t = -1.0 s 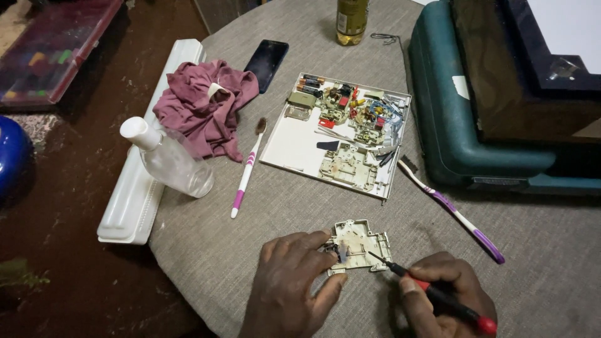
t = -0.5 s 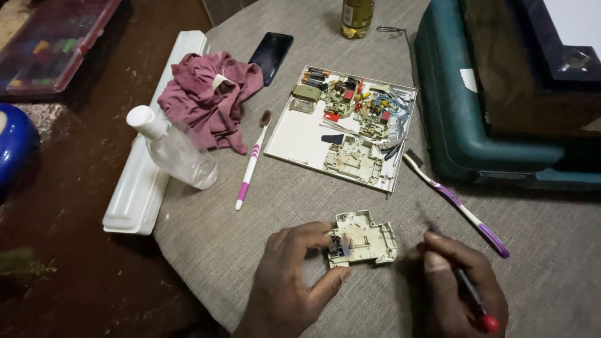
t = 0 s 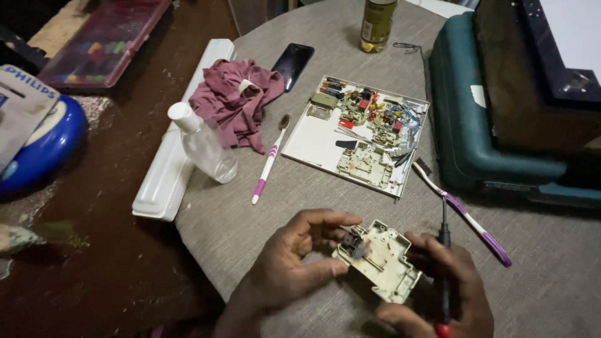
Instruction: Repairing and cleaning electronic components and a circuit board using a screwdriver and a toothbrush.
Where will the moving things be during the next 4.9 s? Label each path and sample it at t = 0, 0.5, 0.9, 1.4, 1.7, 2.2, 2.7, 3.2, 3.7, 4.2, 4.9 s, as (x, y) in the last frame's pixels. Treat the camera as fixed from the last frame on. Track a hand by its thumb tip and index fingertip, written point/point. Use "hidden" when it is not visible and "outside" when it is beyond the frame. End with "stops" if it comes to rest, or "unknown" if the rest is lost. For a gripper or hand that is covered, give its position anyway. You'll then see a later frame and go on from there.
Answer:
cream plastic circuit breaker casing with black switch: (379, 260) (388, 265) (396, 245) (465, 166) (537, 105) (508, 124) (493, 128) (499, 132) (505, 137) stops
black and red precision screwdriver: (443, 268) (466, 282) (473, 272) (538, 167) (542, 68) (467, 92) (461, 97) (460, 96) (467, 94) (467, 93) (472, 92)
left hand: (346, 271)/(346, 219) (345, 243)/(364, 201) (353, 221)/(375, 192) (416, 192)/(401, 124) (478, 145)/(463, 97) (490, 162)/(483, 141) (477, 172)/(463, 157) (486, 182)/(472, 175) (498, 194)/(480, 199) (495, 193)/(478, 204) (497, 192)/(490, 204)
right hand: (378, 312)/(432, 241) (370, 307)/(456, 255) (368, 295)/(468, 238) (528, 208)/(543, 130) outside/(547, 38) (547, 92)/(477, 73) (535, 96)/(471, 85) (534, 96)/(469, 83) (538, 99)/(474, 84) (537, 99)/(477, 84) (540, 99)/(480, 83)

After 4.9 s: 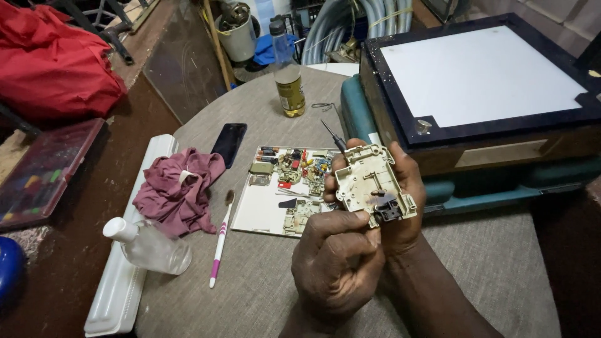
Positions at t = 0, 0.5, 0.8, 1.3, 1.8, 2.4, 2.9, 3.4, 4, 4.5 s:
cream plastic circuit breaker casing with black switch: (374, 185) (371, 185) (370, 185) (369, 186) (368, 186) (367, 184) (348, 175) (343, 178) (327, 257) (339, 283)
black and red precision screwdriver: (347, 152) (345, 153) (346, 153) (346, 152) (345, 154) (344, 154) (345, 172) (342, 174) (368, 247) (380, 280)
left hand: (376, 231)/(368, 245) (371, 231)/(364, 245) (370, 230)/(365, 244) (368, 230)/(361, 241) (367, 230)/(362, 241) (366, 229)/(352, 230) (332, 203)/(320, 198) (329, 206)/(317, 203) (285, 268)/(287, 246) (299, 290)/(310, 256)
right hand: (395, 147)/(348, 146) (390, 147)/(347, 146) (391, 147)/(349, 146) (389, 148)/(348, 147) (388, 148)/(348, 147) (391, 146)/(348, 148) (383, 147)/(337, 154) (377, 149)/(334, 155) (354, 283)/(351, 231) (354, 314)/(357, 267)

